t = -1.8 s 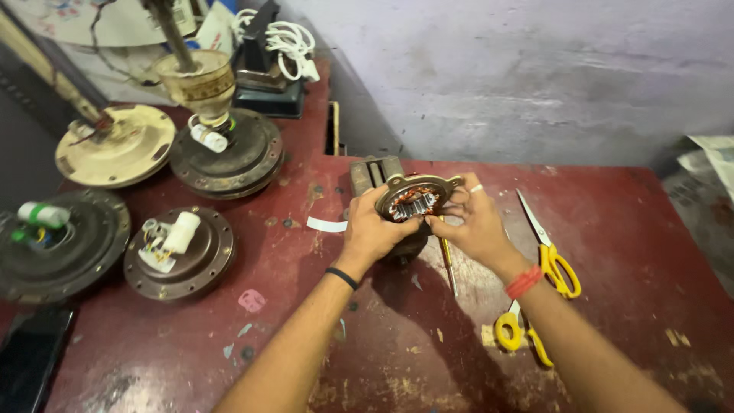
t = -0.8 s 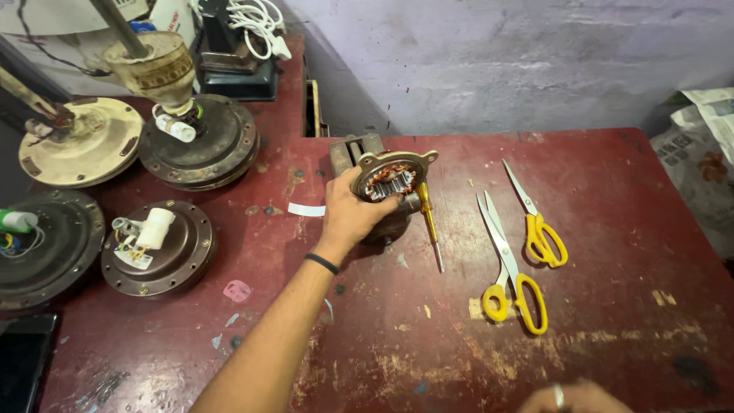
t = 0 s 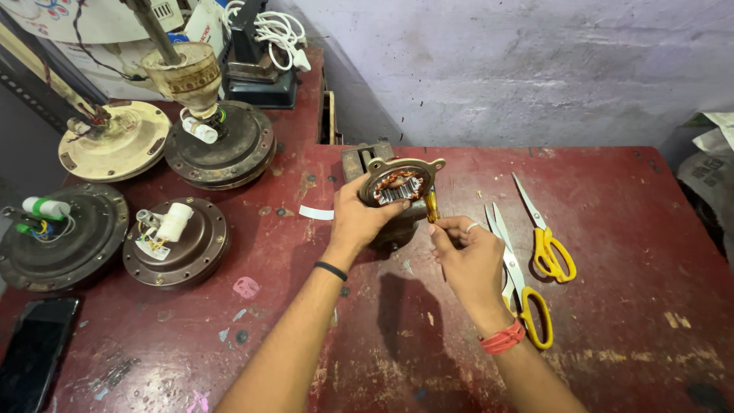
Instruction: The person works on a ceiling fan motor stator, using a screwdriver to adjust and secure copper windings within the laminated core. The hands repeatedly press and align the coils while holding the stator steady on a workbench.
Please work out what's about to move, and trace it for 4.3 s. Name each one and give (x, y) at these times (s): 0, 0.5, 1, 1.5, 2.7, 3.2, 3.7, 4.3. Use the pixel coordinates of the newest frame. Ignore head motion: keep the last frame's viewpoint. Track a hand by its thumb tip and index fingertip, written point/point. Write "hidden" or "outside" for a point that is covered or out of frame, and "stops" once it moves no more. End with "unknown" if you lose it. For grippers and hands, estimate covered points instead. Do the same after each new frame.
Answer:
right hand: (434, 229)/(434, 226) (430, 253)/(432, 241) (425, 199)/(428, 194) (410, 195)/(419, 192) (417, 201)/(426, 160) (416, 202)/(425, 155) (420, 205)/(436, 169) (429, 225)/(430, 219)

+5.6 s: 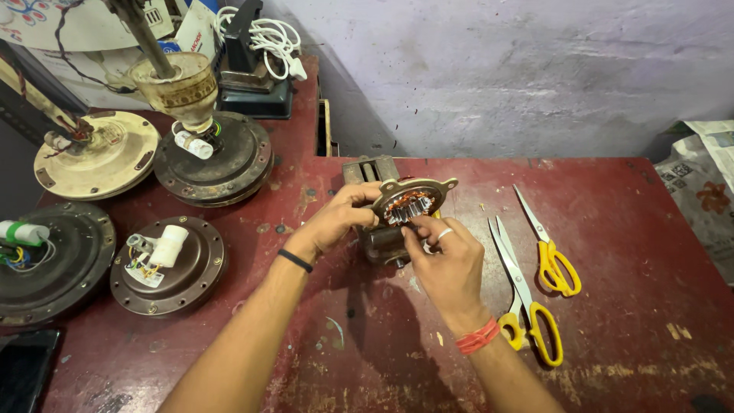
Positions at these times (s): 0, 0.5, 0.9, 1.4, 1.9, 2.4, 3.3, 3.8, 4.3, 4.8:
left hand: (370, 222)/(390, 212) (389, 237)/(399, 212) (412, 227)/(399, 210) (413, 222)/(399, 199) (407, 225)/(398, 203) stops
right hand: (407, 231)/(414, 217) (411, 228)/(413, 218) (422, 233)/(425, 229) (424, 217)/(428, 217) (426, 224)/(429, 218) (422, 215)/(432, 215) (452, 249)/(445, 252) (434, 233)/(440, 222) (427, 228)/(426, 226) (438, 232)/(439, 227)

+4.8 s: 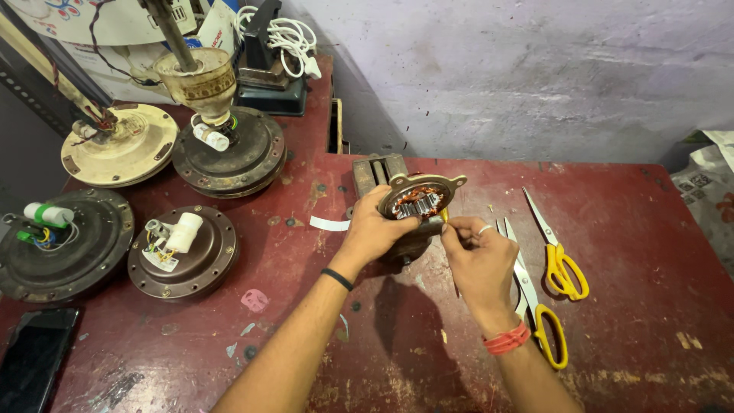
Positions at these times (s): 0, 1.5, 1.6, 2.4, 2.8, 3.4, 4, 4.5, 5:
left hand: (416, 220)/(411, 197) (417, 219)/(415, 195) (416, 219)/(415, 191) (423, 214)/(412, 178) (424, 216)/(415, 183) (424, 217)/(416, 180) (426, 221)/(420, 186) (424, 221)/(419, 191) (423, 224)/(419, 195)
right hand: (448, 227)/(448, 223) (433, 218)/(436, 175) (430, 218)/(437, 177) (431, 219)/(431, 176) (435, 219)/(443, 186) (469, 361)/(470, 353) unknown

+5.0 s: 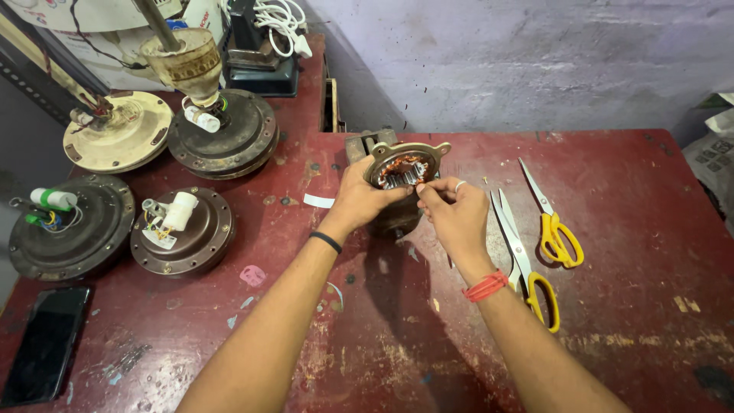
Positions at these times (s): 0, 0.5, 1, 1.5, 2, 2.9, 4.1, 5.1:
left hand: (409, 190)/(405, 161) (407, 190)/(406, 157) (407, 190)/(407, 160) (410, 190)/(407, 156) (409, 189)/(405, 157) (409, 191)/(403, 170) (395, 205)/(386, 182) (419, 228)/(434, 205)
right hand: (422, 186)/(422, 191) (421, 184)/(422, 190) (440, 231)/(439, 232) (454, 276)/(465, 265) (423, 189)/(427, 182) (429, 198)/(433, 190) (439, 256)/(455, 237) (444, 223)/(447, 212)

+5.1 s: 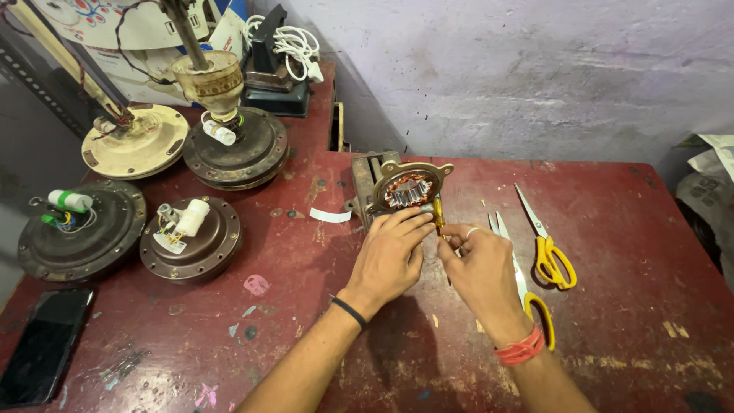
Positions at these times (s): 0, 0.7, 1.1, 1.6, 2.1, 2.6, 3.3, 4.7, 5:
left hand: (418, 245)/(433, 224) (412, 211)/(402, 177) (412, 208)/(403, 183) (419, 204)/(405, 178) (406, 201)/(400, 181) (408, 201)/(399, 183) (408, 202)/(404, 185) (389, 208)/(390, 197) (395, 213)/(401, 193)
right hand: (442, 242)/(445, 231) (443, 229)/(443, 222) (440, 236)/(439, 229) (428, 237)/(427, 232) (422, 211)/(420, 201) (409, 193)/(408, 183) (421, 206)/(425, 209) (412, 204)/(417, 209) (413, 204)/(416, 208)

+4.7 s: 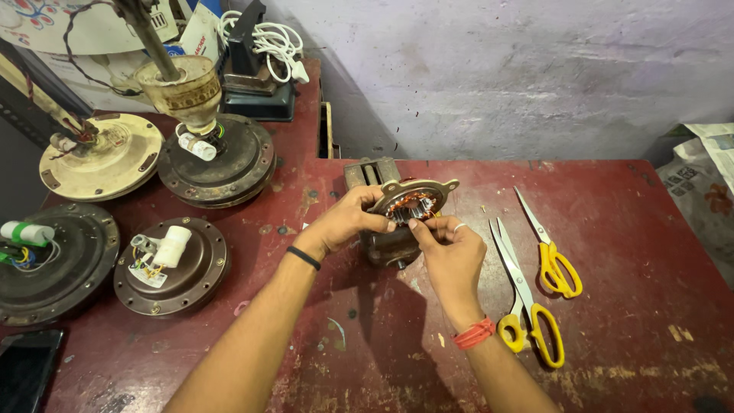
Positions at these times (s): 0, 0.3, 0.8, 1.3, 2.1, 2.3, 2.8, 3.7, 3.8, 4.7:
left hand: (390, 228)/(391, 215) (397, 234)/(402, 211) (407, 227)/(407, 207) (413, 220)/(406, 195) (417, 224)/(403, 201) (415, 225)/(401, 202) stops
right hand: (415, 223)/(421, 228) (417, 222)/(419, 226) (421, 218)/(423, 220) (423, 226)/(425, 226) (424, 218)/(425, 226) (428, 220)/(428, 231) (426, 225)/(429, 230) (423, 222)/(429, 201) (425, 221)/(431, 193) (422, 221)/(438, 185)

